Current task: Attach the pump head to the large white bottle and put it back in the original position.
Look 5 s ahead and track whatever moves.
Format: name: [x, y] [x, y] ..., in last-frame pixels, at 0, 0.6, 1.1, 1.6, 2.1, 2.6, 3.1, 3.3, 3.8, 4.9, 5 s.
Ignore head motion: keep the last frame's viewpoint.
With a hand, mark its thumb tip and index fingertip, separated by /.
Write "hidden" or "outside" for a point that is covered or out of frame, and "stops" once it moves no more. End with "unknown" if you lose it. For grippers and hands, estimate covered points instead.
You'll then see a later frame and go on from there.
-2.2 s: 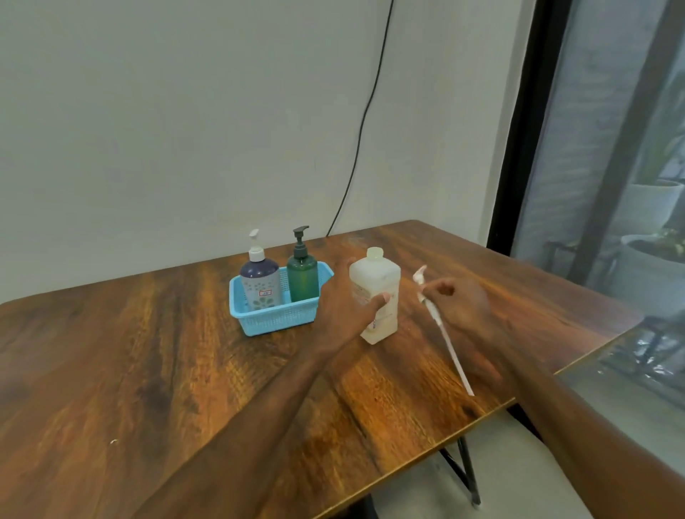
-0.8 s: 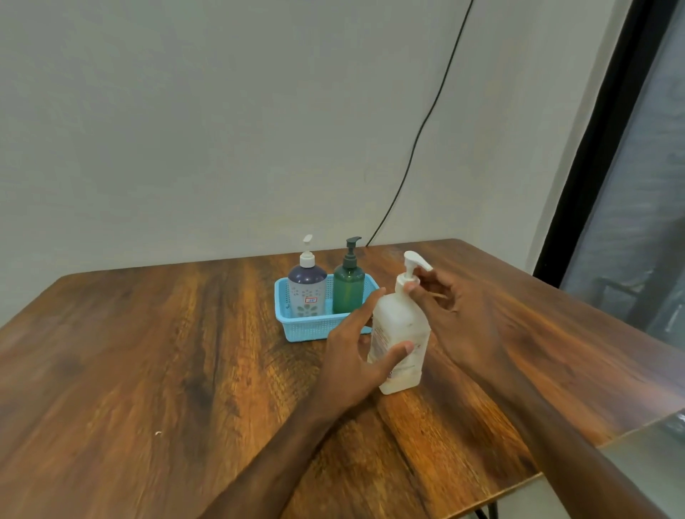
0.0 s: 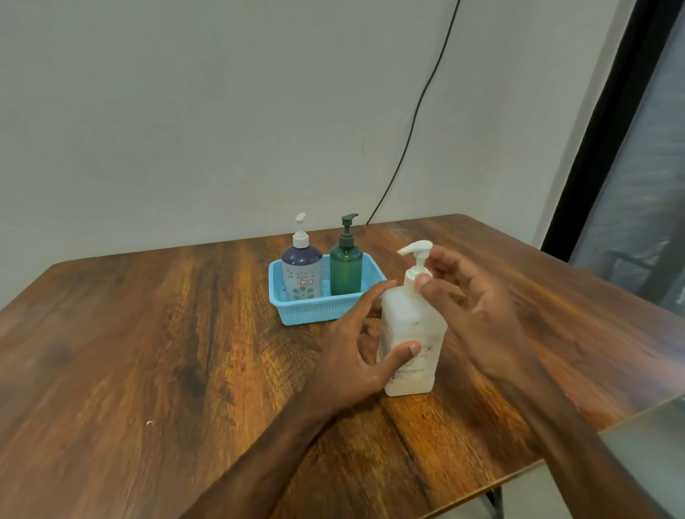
right hand: [423, 282]/[426, 249] [418, 282]/[427, 249] [407, 285]/[427, 248] [397, 285]/[420, 246] [406, 280]/[419, 251] [400, 282]/[423, 250] [400, 282]/[426, 253] [412, 279]/[419, 252] [410, 282]/[409, 259] [423, 293]/[403, 276] [421, 294]/[406, 276]

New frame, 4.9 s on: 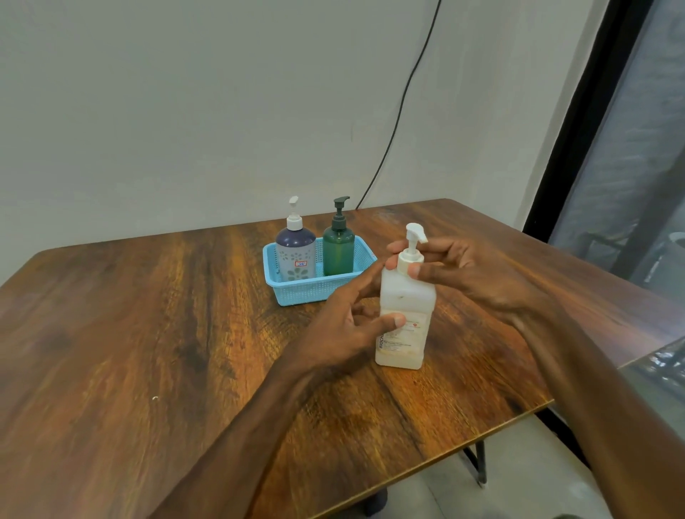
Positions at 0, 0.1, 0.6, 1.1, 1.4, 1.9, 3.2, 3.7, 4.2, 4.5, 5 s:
large white bottle: [406, 316] [405, 315] [406, 316] [407, 313] [410, 314] [408, 310] [459, 190] stops
white pump head with tube: [411, 253] [410, 253] [414, 254] [414, 252] [418, 254] [416, 250] [466, 160] stops
left hand: [401, 314]/[391, 255] [402, 312]/[390, 255] [407, 315]/[393, 256] [412, 316]/[382, 256] [412, 317]/[379, 255] [419, 315]/[378, 255] unknown
right hand: [415, 268]/[396, 253] [413, 269]/[398, 252] [411, 264]/[406, 248] [424, 277]/[424, 243] [431, 325]/[430, 286] [390, 338]/[414, 301] [447, 207]/[466, 199] unknown

